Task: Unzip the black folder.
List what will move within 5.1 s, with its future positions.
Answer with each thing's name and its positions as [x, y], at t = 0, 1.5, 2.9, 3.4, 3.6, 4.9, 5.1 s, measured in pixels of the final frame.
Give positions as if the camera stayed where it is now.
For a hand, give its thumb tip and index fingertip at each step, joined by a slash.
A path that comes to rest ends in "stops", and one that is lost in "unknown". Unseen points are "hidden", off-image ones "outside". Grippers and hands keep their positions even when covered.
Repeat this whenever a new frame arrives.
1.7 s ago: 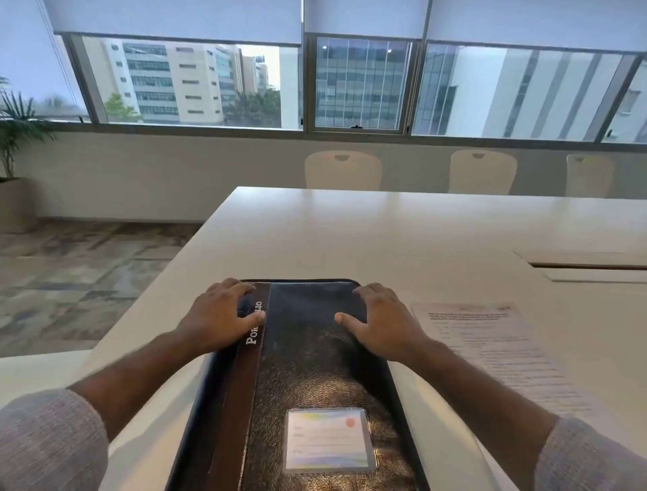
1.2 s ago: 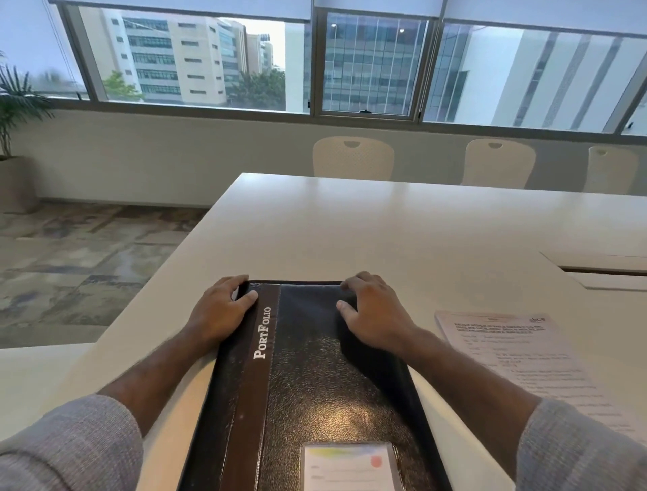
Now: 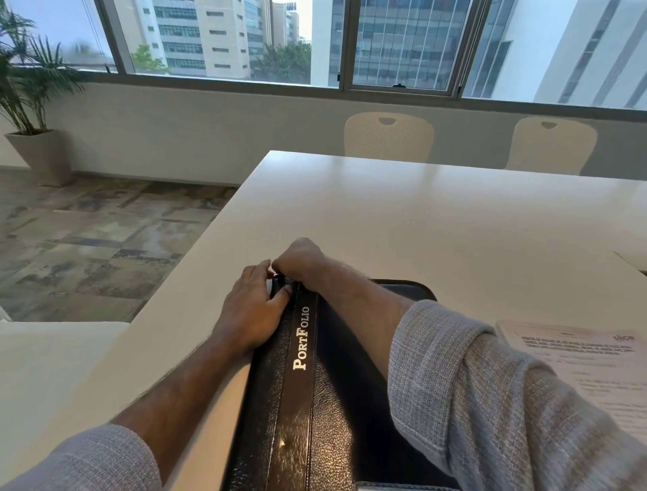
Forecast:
black zippered portfolio folder: [339, 395] [341, 393] [341, 395] [343, 394] [344, 393] [353, 397] [354, 398]
left hand: [289, 282]/[268, 254] [289, 276]/[284, 272] [288, 275]/[281, 272] [288, 276]/[279, 274] [289, 277]/[279, 274] [289, 277]/[279, 274] [298, 281]/[289, 259]
right hand: [278, 267]/[284, 270] [289, 271]/[292, 273] [290, 268]/[290, 272] [319, 268]/[319, 266] [343, 271]/[348, 271] [434, 311]/[421, 302] [439, 325]/[422, 304]

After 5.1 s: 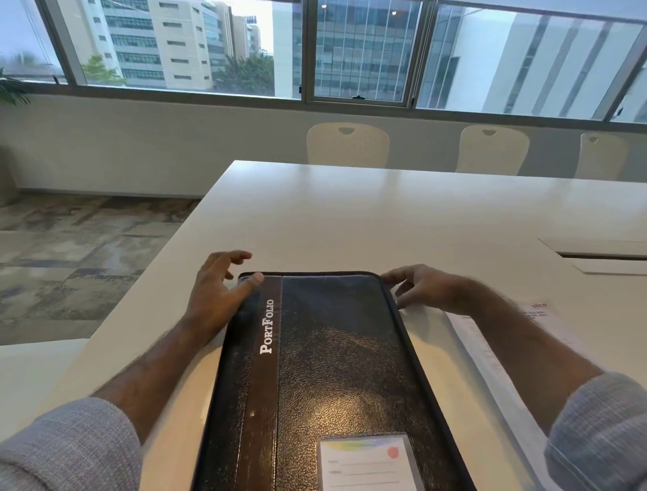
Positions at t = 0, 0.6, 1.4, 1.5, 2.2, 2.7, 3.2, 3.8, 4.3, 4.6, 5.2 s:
black zippered portfolio folder: [319, 380] [319, 377] [324, 393] [323, 392] [331, 418] [332, 409] [342, 425] [342, 433] [341, 435] [342, 435] [339, 442]
left hand: [262, 276]/[253, 257] [281, 295]/[274, 268] [282, 295]/[272, 272] [282, 294]/[271, 271] outside/[366, 420] outside/[355, 393] outside/[354, 389] [386, 485]/[351, 388] [384, 481]/[348, 389] [385, 481]/[349, 389] outside/[276, 402]
right hand: [390, 306]/[375, 290] [398, 295]/[396, 301] [442, 400]/[442, 409] [448, 415]/[445, 425] [447, 418]/[437, 411] [467, 443]/[463, 455] outside outside outside outside outside

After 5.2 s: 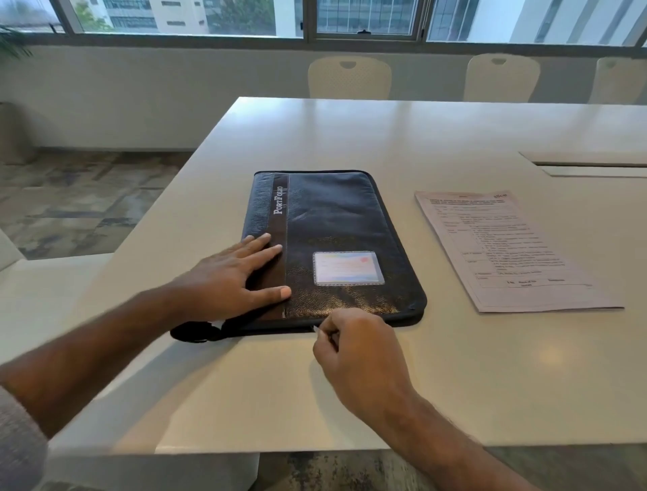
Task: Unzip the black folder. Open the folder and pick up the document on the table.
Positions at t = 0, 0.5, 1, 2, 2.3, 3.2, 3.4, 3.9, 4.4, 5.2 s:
black zippered portfolio folder: [321, 243] [321, 244] [320, 243] [326, 242] [327, 242] [330, 245] [324, 246] [269, 248] [256, 257] [262, 259]
left hand: [290, 291]/[282, 240] [299, 295]/[279, 239] [300, 297]/[278, 238] [331, 361]/[293, 256] [328, 364]/[296, 260] [307, 306]/[282, 257] [296, 296]/[282, 257] [221, 267]/[230, 281] [186, 291]/[188, 289] [259, 277]/[244, 241]
right hand: [315, 326]/[313, 335] [253, 337]/[255, 346] [229, 348]/[234, 360] [388, 268]/[418, 261] [397, 272]/[421, 286] [354, 208]/[359, 183] [317, 235]/[332, 184] [364, 263]/[349, 232] [376, 296]/[370, 283] [376, 297]/[374, 289]

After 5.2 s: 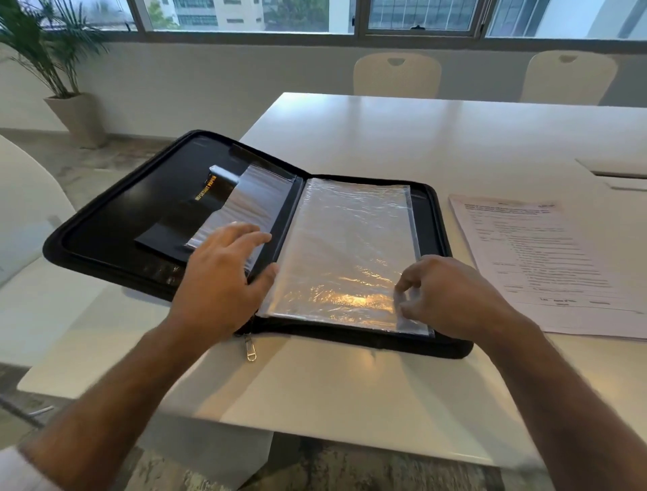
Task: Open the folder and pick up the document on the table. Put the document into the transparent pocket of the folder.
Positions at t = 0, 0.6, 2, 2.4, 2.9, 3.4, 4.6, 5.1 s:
printed paper document: [546, 260] [546, 260] [543, 263] [549, 267] [529, 225] [461, 188] [380, 132] [391, 132]
left hand: [278, 265]/[268, 230] [303, 262]/[273, 237] [510, 250]/[494, 241] [518, 248]/[514, 246] [485, 223]/[489, 215] [411, 194]/[415, 176] [379, 75]/[394, 90] [381, 116]/[385, 116]
right hand: [392, 298]/[391, 289] [427, 280]/[420, 268] [562, 267]/[604, 263] [555, 271]/[599, 267] [557, 235]/[559, 256] [503, 187]/[499, 171] [373, 86]/[369, 109] [381, 99]/[386, 107]

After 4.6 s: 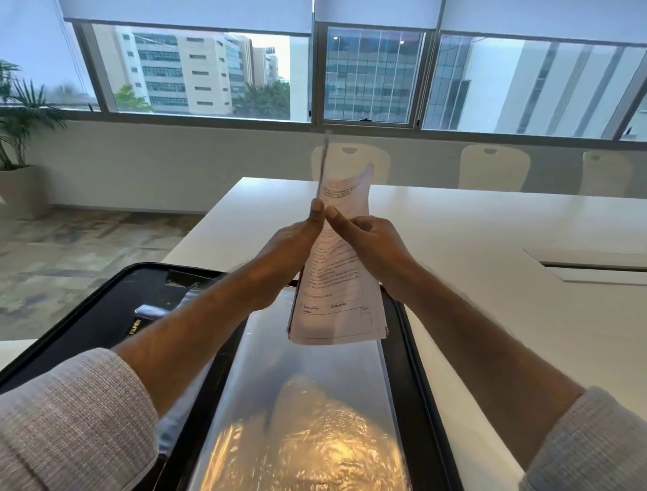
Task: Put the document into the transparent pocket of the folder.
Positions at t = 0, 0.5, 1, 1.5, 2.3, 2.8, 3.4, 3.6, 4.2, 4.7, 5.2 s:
printed paper document: [337, 258] [346, 246] [374, 227] [392, 202] [373, 219] [364, 241] [352, 249] [347, 259] [320, 284] [316, 296] [316, 301]
left hand: [331, 206]/[348, 212] [336, 234]/[341, 228] [292, 299]/[290, 289] [291, 298]/[289, 287] [299, 278]/[305, 273] [305, 271]/[308, 268] [355, 257]/[354, 259] [357, 252]/[355, 252] [298, 252]/[297, 231] [279, 289]/[270, 288] [311, 294]/[302, 295]
right hand: [325, 212]/[323, 229] [335, 216]/[342, 221] [386, 219]/[380, 216] [390, 215]/[390, 205] [371, 228]/[373, 218] [373, 245]/[372, 240] [362, 250]/[360, 249] [352, 242]/[354, 251] [345, 270]/[346, 276] [363, 285]/[349, 283] [357, 280]/[362, 271]

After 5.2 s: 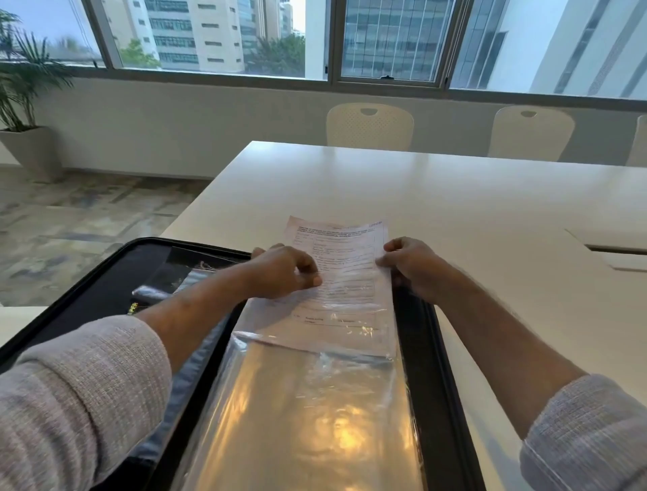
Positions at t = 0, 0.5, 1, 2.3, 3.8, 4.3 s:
printed paper document: [329, 286] [334, 301] [329, 315] [322, 365] [316, 397] [316, 397]
left hand: [323, 277]/[313, 278] [356, 277]/[352, 281] [354, 276]/[350, 280] [354, 269]/[351, 272] [309, 275]/[288, 248] [293, 342]/[267, 288]
right hand: [376, 262]/[382, 253] [384, 260]/[389, 254] [381, 267]/[386, 261] [373, 263]/[370, 267] [398, 268]/[398, 263] [337, 380]/[395, 323]

